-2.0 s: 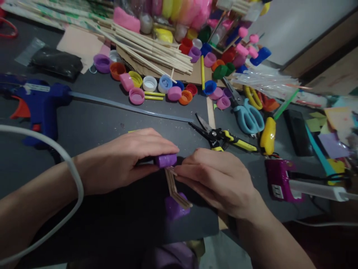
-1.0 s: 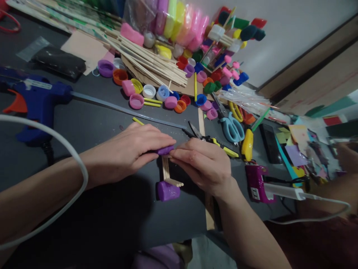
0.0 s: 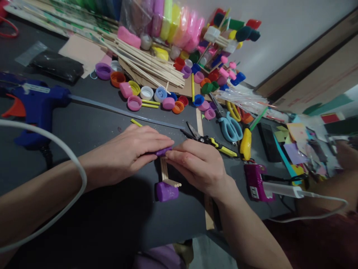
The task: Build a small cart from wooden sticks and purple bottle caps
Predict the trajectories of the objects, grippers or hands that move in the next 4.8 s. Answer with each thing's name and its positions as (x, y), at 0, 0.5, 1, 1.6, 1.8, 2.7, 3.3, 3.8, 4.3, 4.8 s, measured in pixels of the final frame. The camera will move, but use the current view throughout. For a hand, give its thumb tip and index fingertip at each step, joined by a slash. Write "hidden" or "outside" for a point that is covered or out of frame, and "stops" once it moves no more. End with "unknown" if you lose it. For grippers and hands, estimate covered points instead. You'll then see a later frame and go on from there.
right hand: (169, 159)/(169, 164) (167, 167)/(167, 151) (170, 161)/(169, 163) (170, 161)/(170, 165) (169, 160)/(170, 165) (168, 161)/(170, 164) (168, 161)/(171, 165) (169, 160)/(172, 165) (168, 161)/(168, 161) (178, 155)/(174, 147)

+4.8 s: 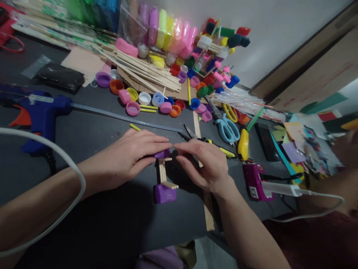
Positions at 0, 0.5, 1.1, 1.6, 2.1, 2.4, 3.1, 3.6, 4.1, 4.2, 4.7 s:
cart frame of wooden sticks and purple caps: (163, 174) (164, 172) (154, 166) (156, 151) (156, 149) (157, 145) (158, 146) stops
left hand: (156, 156)/(172, 149) (143, 150)/(158, 134) (139, 140)/(149, 126) (142, 159)/(142, 135) (143, 153)/(144, 137) (144, 150)/(145, 137) (129, 129)/(133, 121) (140, 151)/(143, 135) (141, 155)/(143, 140) stops
right hand: (175, 158)/(171, 149) (175, 153)/(155, 145) (172, 160)/(166, 149) (172, 160)/(175, 147) (171, 159)/(173, 146) (171, 155)/(173, 139) (184, 145)/(186, 138) (172, 155)/(175, 139) (170, 150)/(174, 142) (166, 150)/(173, 144) (176, 156)/(179, 135)

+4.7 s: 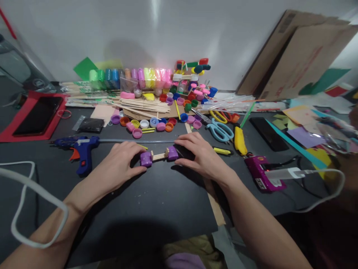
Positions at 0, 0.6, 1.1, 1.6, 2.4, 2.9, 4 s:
cart frame of wooden sticks and purple caps: (159, 157) (157, 156) (160, 148) (158, 147) (169, 139) (176, 138) (173, 140)
left hand: (148, 166)/(148, 154) (147, 162)/(145, 155) (148, 155)/(145, 142) (154, 155)/(148, 146) (163, 182)/(160, 195) (124, 135)/(125, 153) (138, 161)/(140, 160)
right hand: (173, 161)/(172, 144) (170, 158)/(170, 148) (174, 154)/(174, 145) (172, 157)/(175, 146) (184, 147)/(188, 138) (191, 148)/(196, 136) (189, 149)/(192, 136)

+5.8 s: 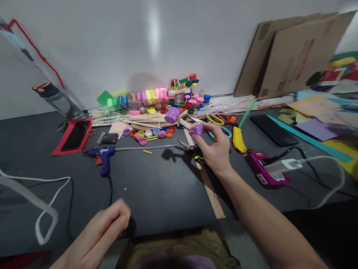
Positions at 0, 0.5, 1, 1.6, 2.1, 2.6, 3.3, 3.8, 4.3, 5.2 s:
cart frame of wooden sticks and purple caps: (185, 123) (182, 125) (173, 135) (170, 139) (170, 141) (166, 141) (165, 142) (163, 146) (160, 151) (160, 155)
right hand: (194, 133)/(197, 127) (192, 135)/(196, 128) (186, 143)/(189, 136) (184, 146)/(186, 138) (183, 147)/(185, 139) (180, 148)/(182, 141) (178, 147)/(179, 139) (176, 150)/(176, 141) (173, 155)/(172, 145) (170, 155)/(170, 148)

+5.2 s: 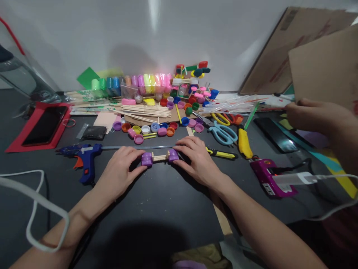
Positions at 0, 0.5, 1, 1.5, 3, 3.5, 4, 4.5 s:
left hand: (146, 164)/(146, 154) (144, 163)/(145, 149) (143, 161)/(145, 150) (143, 161)/(144, 148) (142, 166)/(148, 165) (144, 169)/(150, 169) (144, 172)/(150, 170) (142, 168)/(147, 167)
right hand: (173, 160)/(172, 150) (173, 158)/(172, 148) (173, 159)/(172, 149) (172, 159)/(173, 148) (204, 131)/(202, 138) (186, 119)/(184, 124) (224, 202)/(210, 209) (260, 211)/(256, 222)

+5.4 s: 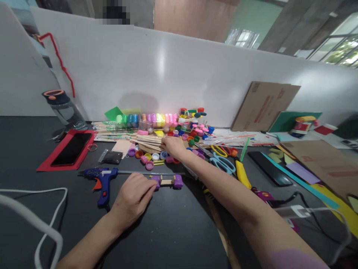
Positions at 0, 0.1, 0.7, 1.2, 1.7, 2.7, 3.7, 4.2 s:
long wooden stick: hidden hidden (154, 150) (135, 170) (145, 165) (175, 169) (176, 157) (161, 159)
left hand: (154, 186)/(159, 186) (154, 185)/(158, 185) (148, 179)/(152, 180) (150, 179)/(150, 179) (158, 188)/(158, 192) (171, 216)/(164, 218) (144, 179)/(151, 176) (152, 173)/(152, 177)
right hand: (160, 148)/(161, 142) (162, 147)/(162, 141) (171, 162)/(171, 168) (158, 191)/(165, 205) (158, 193)/(159, 209) (167, 181)/(174, 187) (170, 162)/(176, 170) (156, 161)/(167, 167)

